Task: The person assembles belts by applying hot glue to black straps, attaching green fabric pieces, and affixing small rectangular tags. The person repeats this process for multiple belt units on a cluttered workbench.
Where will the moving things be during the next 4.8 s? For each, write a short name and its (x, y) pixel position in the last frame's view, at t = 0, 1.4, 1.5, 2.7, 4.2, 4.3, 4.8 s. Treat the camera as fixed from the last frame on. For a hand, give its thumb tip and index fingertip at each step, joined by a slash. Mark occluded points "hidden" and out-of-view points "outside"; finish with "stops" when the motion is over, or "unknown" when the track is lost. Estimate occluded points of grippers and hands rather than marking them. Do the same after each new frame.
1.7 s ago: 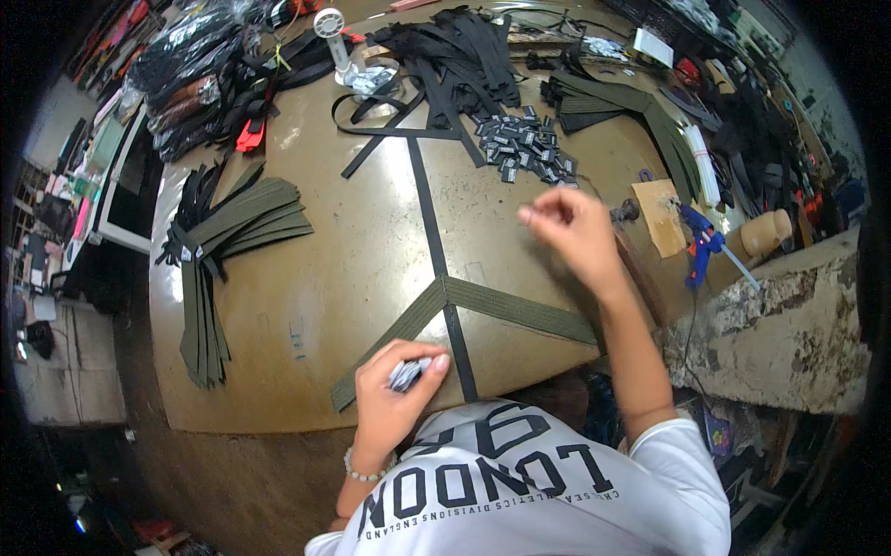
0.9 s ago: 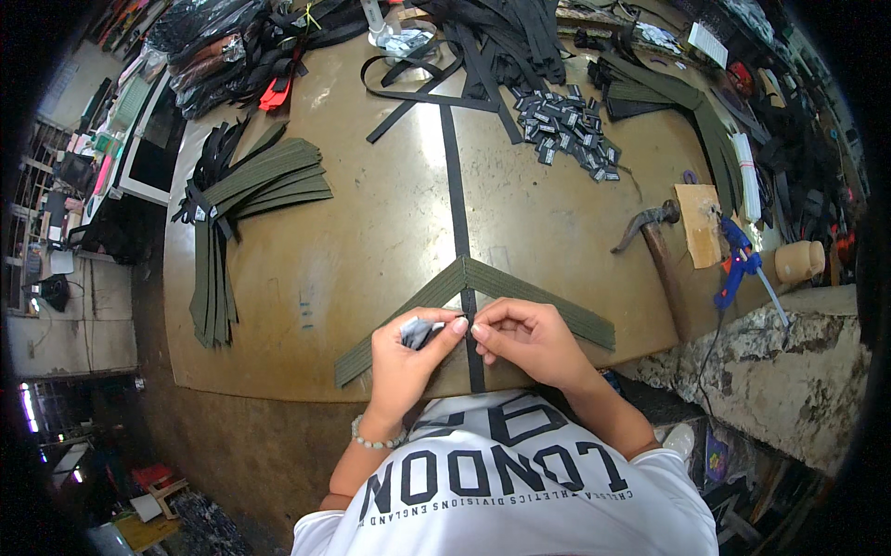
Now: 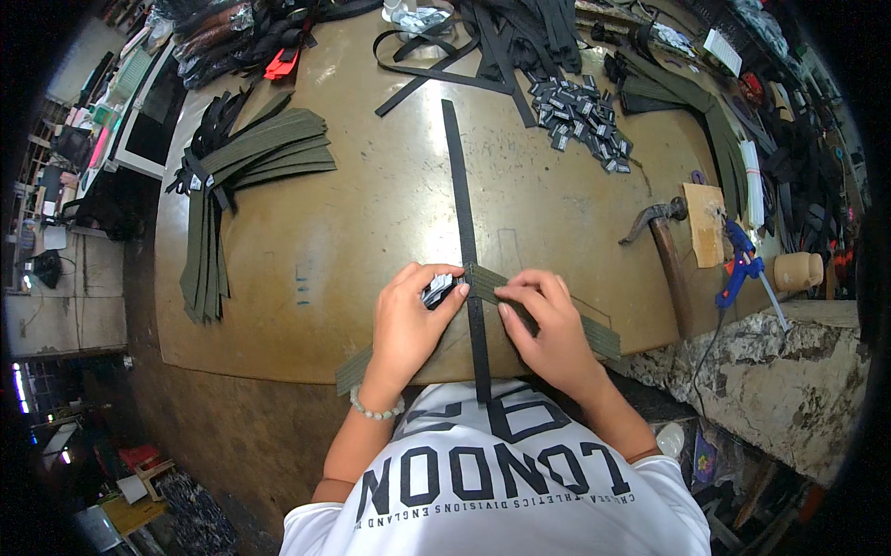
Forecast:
bundle of white labels: (440, 289) (459, 294) (463, 295) (457, 307) (446, 292) (472, 307) (452, 289)
green V-shaped fabric piece: (473, 281) (477, 278) (481, 281) (479, 282) (482, 249) (463, 225) (497, 289)
black webbing strap: (469, 250) (465, 223) (465, 223) (464, 220) (502, 214) (487, 204) (497, 215)
left hand: (463, 290)/(457, 269) (476, 296)/(468, 267) (477, 298)/(473, 265) (458, 308)/(463, 277) (481, 290)/(471, 274) (482, 292)/(481, 286) (467, 292)/(467, 277)
right hand: (509, 316)/(504, 297) (477, 251)/(496, 251) (479, 237)/(498, 231) (512, 322)/(492, 287) (489, 262)/(474, 250) (461, 243)/(466, 253) (486, 263)/(462, 188)

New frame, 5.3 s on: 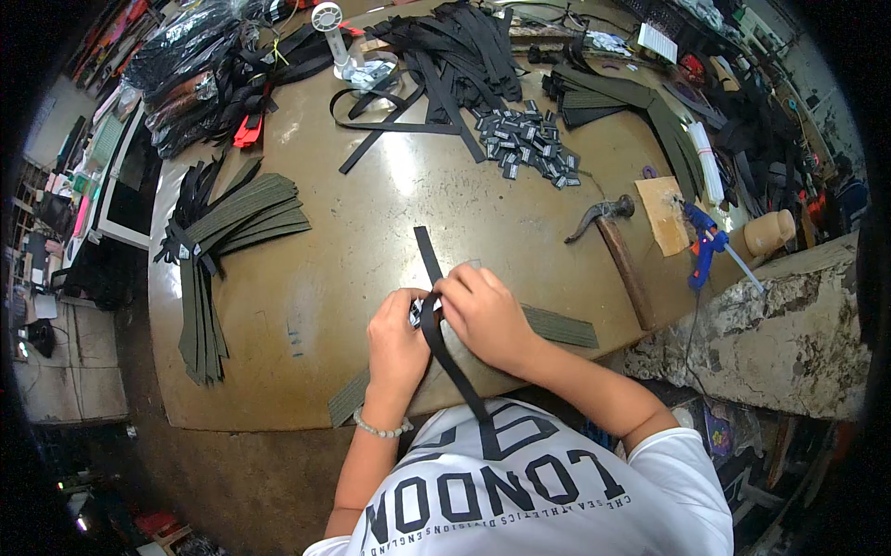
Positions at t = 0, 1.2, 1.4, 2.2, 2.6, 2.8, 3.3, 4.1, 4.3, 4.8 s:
bundle of white labels: (419, 313) (422, 341) (426, 342) (421, 332) (407, 326) (438, 324) (390, 317) (417, 328) (412, 329) (414, 338)
blue hot glue gun: (704, 238) (597, 228) (499, 262) (544, 282) (709, 237) stops
small white printed label: hidden hidden hidden hidden hidden hidden (463, 305) (456, 334) (461, 318) (467, 320)
left hand: (431, 310)/(423, 294) (425, 346)/(426, 319) (426, 345)/(427, 317) (423, 334)/(422, 307) (395, 304)/(413, 266) (439, 304)/(441, 261) (406, 297)/(423, 276) (447, 320)/(457, 316) (447, 317)/(446, 318) (454, 324)/(452, 321)
right hand: (449, 307)/(439, 289) (607, 242)/(625, 204) (501, 283)/(512, 227) (551, 310)/(560, 267) (704, 260)/(710, 275) (538, 309)/(533, 302) (470, 325)/(460, 316) (463, 311)/(448, 286) (472, 329)/(458, 306) (480, 327)/(467, 312)

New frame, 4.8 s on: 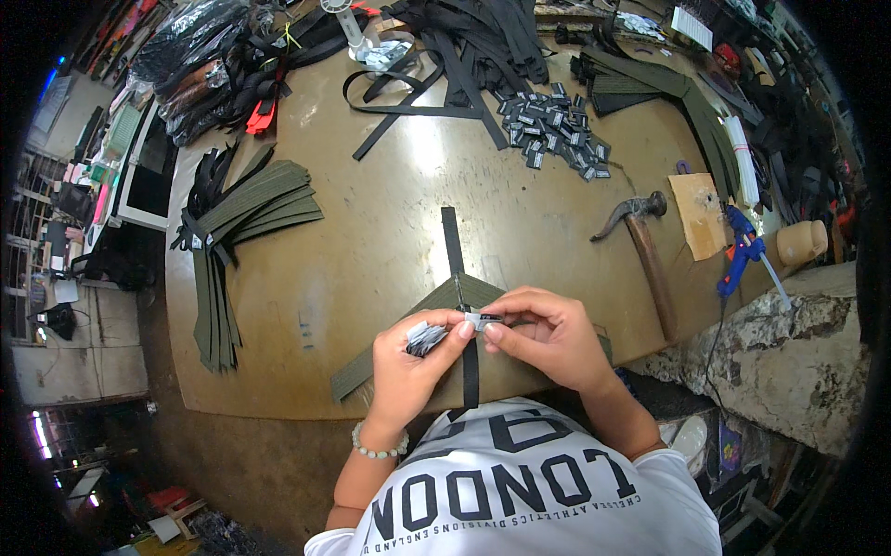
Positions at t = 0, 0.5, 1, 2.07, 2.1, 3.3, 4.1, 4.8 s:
bundle of white labels: (425, 338) (425, 331) (425, 290) (430, 295) (431, 295) (411, 292) (450, 290) (173, 245)
green V-shaped fabric piece: (459, 289) (459, 289) (461, 288) (461, 284) (461, 283) (455, 292) (471, 285) (202, 197)
black webbing strap: (464, 304) (464, 304) (463, 308) (463, 305) (465, 306) (449, 232) (457, 230) (194, 171)
claw hammer with wooden handle: (649, 253) (649, 253) (649, 253) (649, 253) (649, 253) (495, 310) (679, 255) (661, 253)
small white printed label: (480, 321) (470, 317) (465, 289) (471, 288) (471, 288) hidden (479, 289) (201, 188)
left hand: (466, 325)/(465, 320) (459, 323)/(452, 323) (451, 287)/(427, 289) (452, 300)/(433, 293) (452, 299)/(430, 294) (424, 283)/(420, 286) (455, 298)/(438, 282) (178, 231)/(179, 234)
right hand: (493, 331)/(481, 313) (481, 320)/(482, 321) (467, 292)/(488, 300) (475, 301)/(485, 291) (477, 304)/(484, 288) (510, 331)/(525, 307) (677, 258)/(689, 261) (663, 267)/(680, 261)

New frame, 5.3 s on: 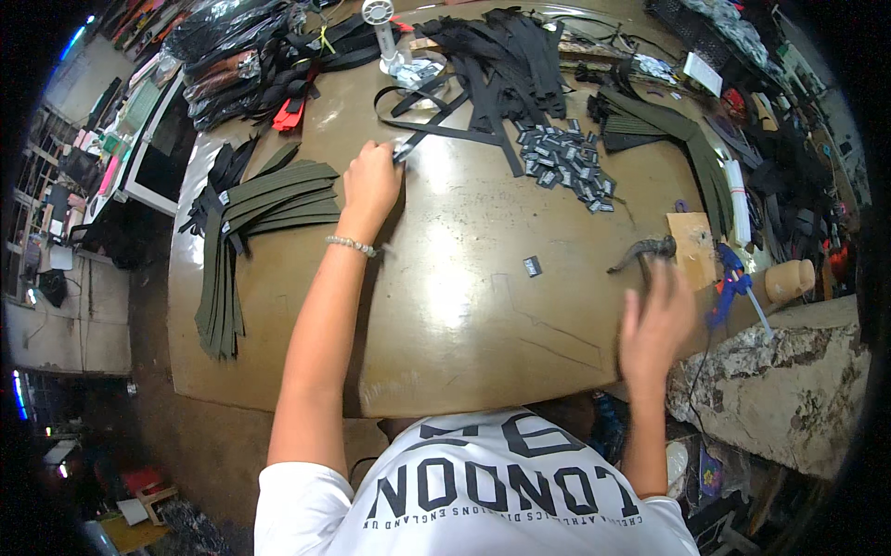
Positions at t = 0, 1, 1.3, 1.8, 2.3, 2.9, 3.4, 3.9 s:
bundle of white labels: (400, 153) (456, 379) (468, 397) (473, 410) (473, 420) (475, 422) (464, 426) (457, 426)
blue hot glue gun: (732, 279) (732, 279) (732, 279) (732, 279) (596, 287) (527, 272) (733, 263) (734, 297)
black webbing strap: (432, 125) (461, 250) (458, 255) (458, 263) stops
left hand: (401, 162)/(388, 157) (457, 385)/(453, 366) (465, 398)/(474, 370) (487, 411)/(480, 386) (482, 413)/(481, 399) (472, 413)/(486, 398) (479, 418)/(480, 401) (474, 417)/(473, 401)
right hand: (627, 298)/(654, 269) (443, 159)/(454, 165) (440, 155)/(451, 139) (733, 304)/(737, 312) (599, 309)/(610, 264) (527, 291)/(540, 252) (729, 267)/(738, 266) (689, 140)/(704, 145)

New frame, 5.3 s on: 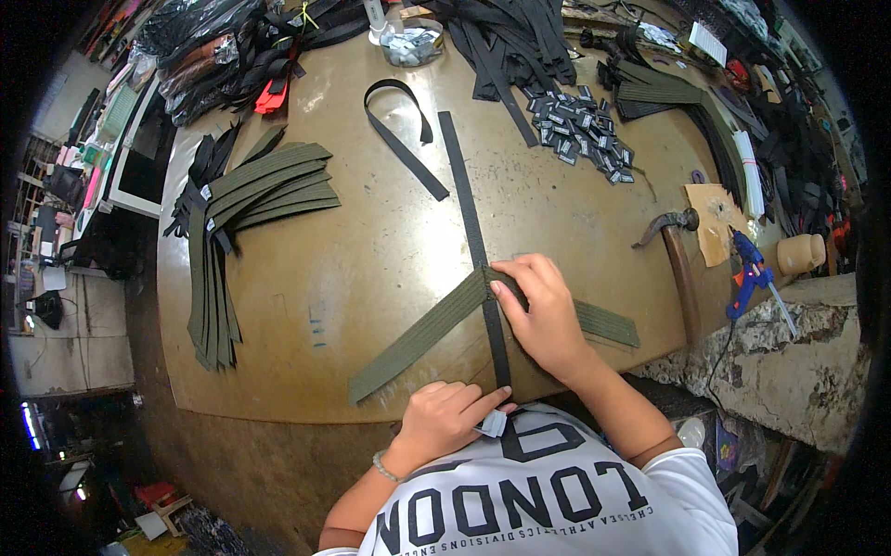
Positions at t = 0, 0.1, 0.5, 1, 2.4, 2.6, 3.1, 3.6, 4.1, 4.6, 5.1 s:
bundle of white labels: (491, 423) (492, 423) (468, 328) (467, 323) (463, 323) (459, 327) (454, 326) (466, 363) (484, 415) (457, 349) (454, 323)
blue hot glue gun: (750, 270) (750, 270) (750, 270) (749, 259) (601, 265) (749, 234) (747, 254) stops
black webbing strap: (475, 246) (477, 246) (481, 255) (482, 264) (482, 264) (482, 264) (482, 264) (482, 264) (478, 287) (479, 286) (474, 270)
green V-shaped fabric piece: (484, 284) (485, 283) (485, 284) (484, 281) (483, 282) (482, 282) (481, 283) (483, 316) stops
small black tag: hidden hidden hidden hidden hidden hidden (613, 176) (551, 305) (490, 320) stops
left hand: (499, 409)/(508, 388) (499, 411)/(506, 392) (459, 340)/(475, 297) (471, 322)/(473, 292) (465, 319)/(459, 281) (468, 314)/(456, 284) (464, 314)/(455, 284) (470, 352)/(467, 320) (477, 419)/(495, 384) (470, 347)/(469, 332) (477, 328)/(451, 311)
right hand: (498, 289)/(498, 267) (499, 288)/(496, 266) (491, 295)/(484, 271) (749, 258)/(760, 264) (603, 287)/(618, 249) (750, 227)/(755, 236) (626, 185)/(625, 171) (566, 306)/(566, 297) (499, 326)/(498, 312) (496, 321)/(498, 309) (479, 314)/(469, 289)

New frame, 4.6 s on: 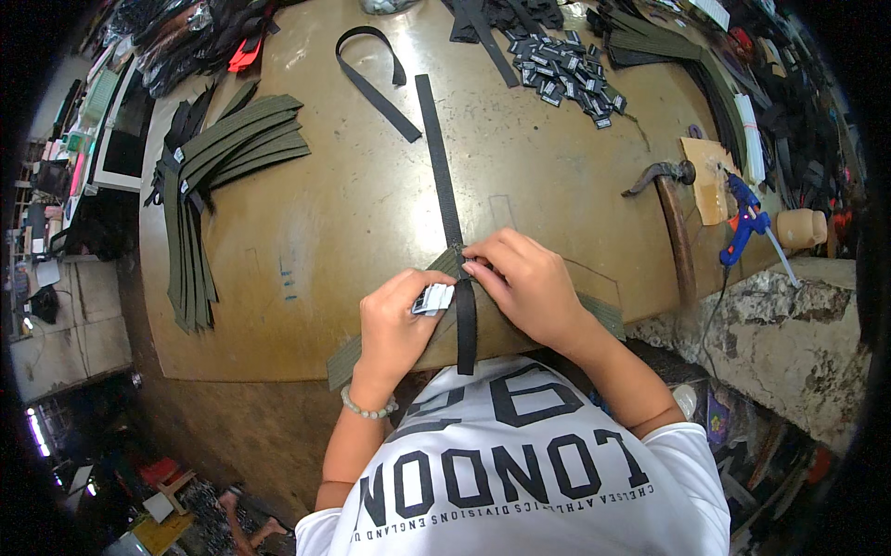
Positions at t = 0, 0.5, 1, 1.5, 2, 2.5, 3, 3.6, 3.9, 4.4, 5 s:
bundle of white labels: (433, 299) (430, 272) (447, 285) (453, 288) (426, 308) (428, 300) (403, 297) (443, 277) (448, 249) (459, 261) (456, 249)
claw hammer with wooden handle: (675, 224) (675, 224) (675, 224) (675, 224) (665, 216) (516, 286) (667, 214) stops
black webbing strap: (452, 229) (447, 213) (447, 203) (447, 199) (447, 200) (447, 200) (487, 179) (487, 214) (471, 245) (477, 254) (477, 250)
green V-shaped fabric piece: (459, 261) (457, 265) (463, 261) (466, 261) (462, 264) (458, 260) (448, 248) (491, 280) (474, 246) (481, 247) (477, 234)
left hand: (446, 297)/(445, 281) (455, 277)/(427, 259) (461, 290)/(456, 241) (455, 299)/(455, 239) (422, 299)/(423, 262) (424, 301)/(420, 271) (462, 285)/(451, 259) (468, 275)/(461, 262) (454, 253)/(442, 225) (458, 261)/(472, 231) (455, 251)/(468, 215)
right hand: (474, 269)/(475, 256) (454, 261)/(444, 235) (469, 193)/(465, 160) (507, 291)/(482, 263) (658, 239)/(659, 247) (529, 314)/(549, 308) (538, 267)/(528, 249) (471, 250)/(451, 223) (483, 249)/(460, 215) (494, 307)/(480, 283) (741, 228)/(759, 250)

